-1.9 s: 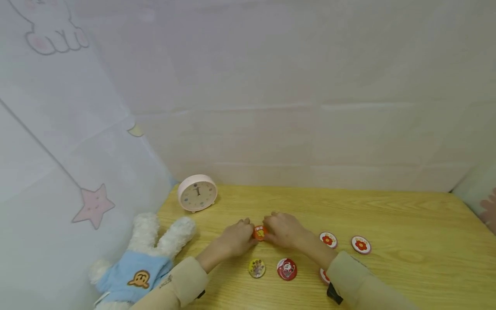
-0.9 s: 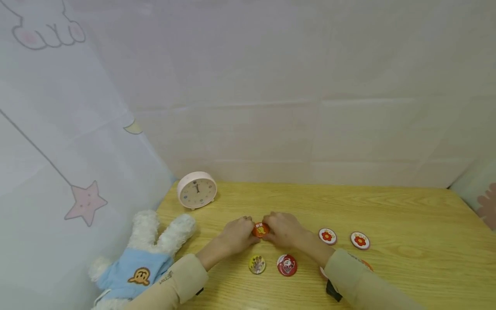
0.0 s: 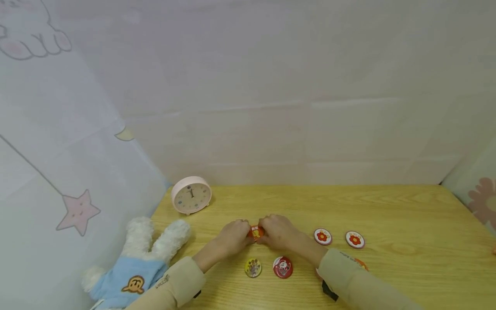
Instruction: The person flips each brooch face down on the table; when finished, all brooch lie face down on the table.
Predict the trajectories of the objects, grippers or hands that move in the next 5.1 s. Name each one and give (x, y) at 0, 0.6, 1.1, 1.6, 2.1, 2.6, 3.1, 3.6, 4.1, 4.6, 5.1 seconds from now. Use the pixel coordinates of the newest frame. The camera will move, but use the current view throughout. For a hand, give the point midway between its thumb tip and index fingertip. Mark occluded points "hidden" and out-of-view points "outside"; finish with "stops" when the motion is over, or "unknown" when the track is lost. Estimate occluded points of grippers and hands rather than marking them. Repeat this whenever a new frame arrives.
left hand: (245, 238) (244, 239) (245, 237) (248, 235) (246, 229) (246, 231) (252, 226) (273, 233) (277, 234) stops
right hand: (254, 238) (254, 237) (255, 234) (255, 229) (254, 227) (252, 231) (270, 229) (285, 232) (284, 231) stops

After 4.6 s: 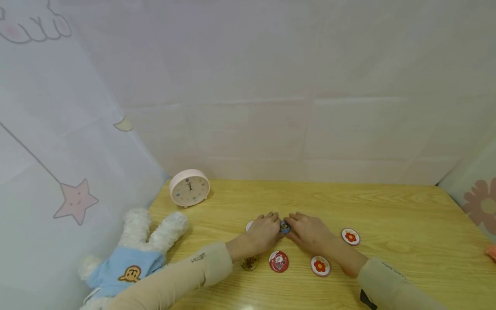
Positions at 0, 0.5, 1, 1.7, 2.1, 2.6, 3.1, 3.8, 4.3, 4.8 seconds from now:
left hand: (276, 228) (276, 227) (277, 223) (278, 225) (276, 226) (282, 223) (301, 227) (303, 233) stops
right hand: (279, 227) (278, 226) (281, 224) (279, 227) (280, 228) (285, 226) (308, 229) (308, 232) (315, 233) (309, 235)

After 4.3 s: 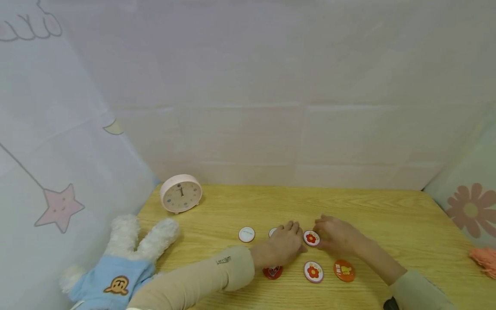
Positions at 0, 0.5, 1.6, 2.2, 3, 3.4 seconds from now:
right hand: (308, 238) (303, 240) (304, 231) (300, 231) (300, 235) (309, 230)

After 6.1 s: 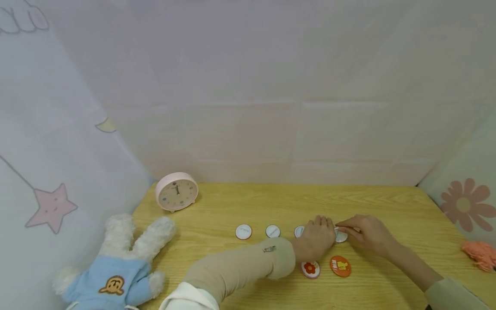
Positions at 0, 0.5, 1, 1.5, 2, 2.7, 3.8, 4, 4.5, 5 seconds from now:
left hand: (322, 233) (327, 232) (330, 235) (331, 237) (289, 225) (219, 270) (227, 271) stops
right hand: (332, 228) (332, 235) (334, 238) (333, 237) (313, 230) (239, 261) (237, 269) stops

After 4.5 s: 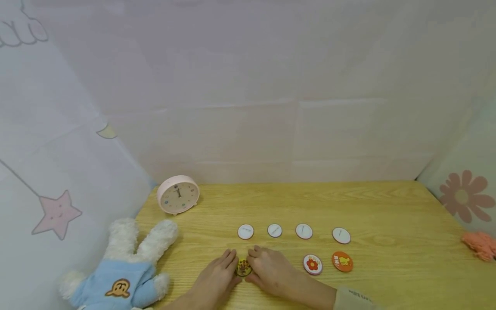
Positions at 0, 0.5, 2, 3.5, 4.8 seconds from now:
left hand: (233, 269) (233, 270) (237, 268) (237, 266) (265, 262)
right hand: (241, 270) (241, 271) (242, 266) (244, 266) (276, 261)

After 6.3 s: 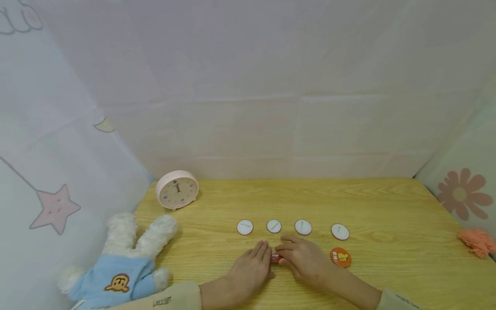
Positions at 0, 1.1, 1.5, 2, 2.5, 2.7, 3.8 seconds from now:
left hand: (266, 261) (264, 255) (263, 255) (264, 256) (264, 258) (264, 259) (296, 257)
right hand: (271, 258) (269, 256) (268, 256) (269, 258) (270, 260) (269, 260) (304, 254)

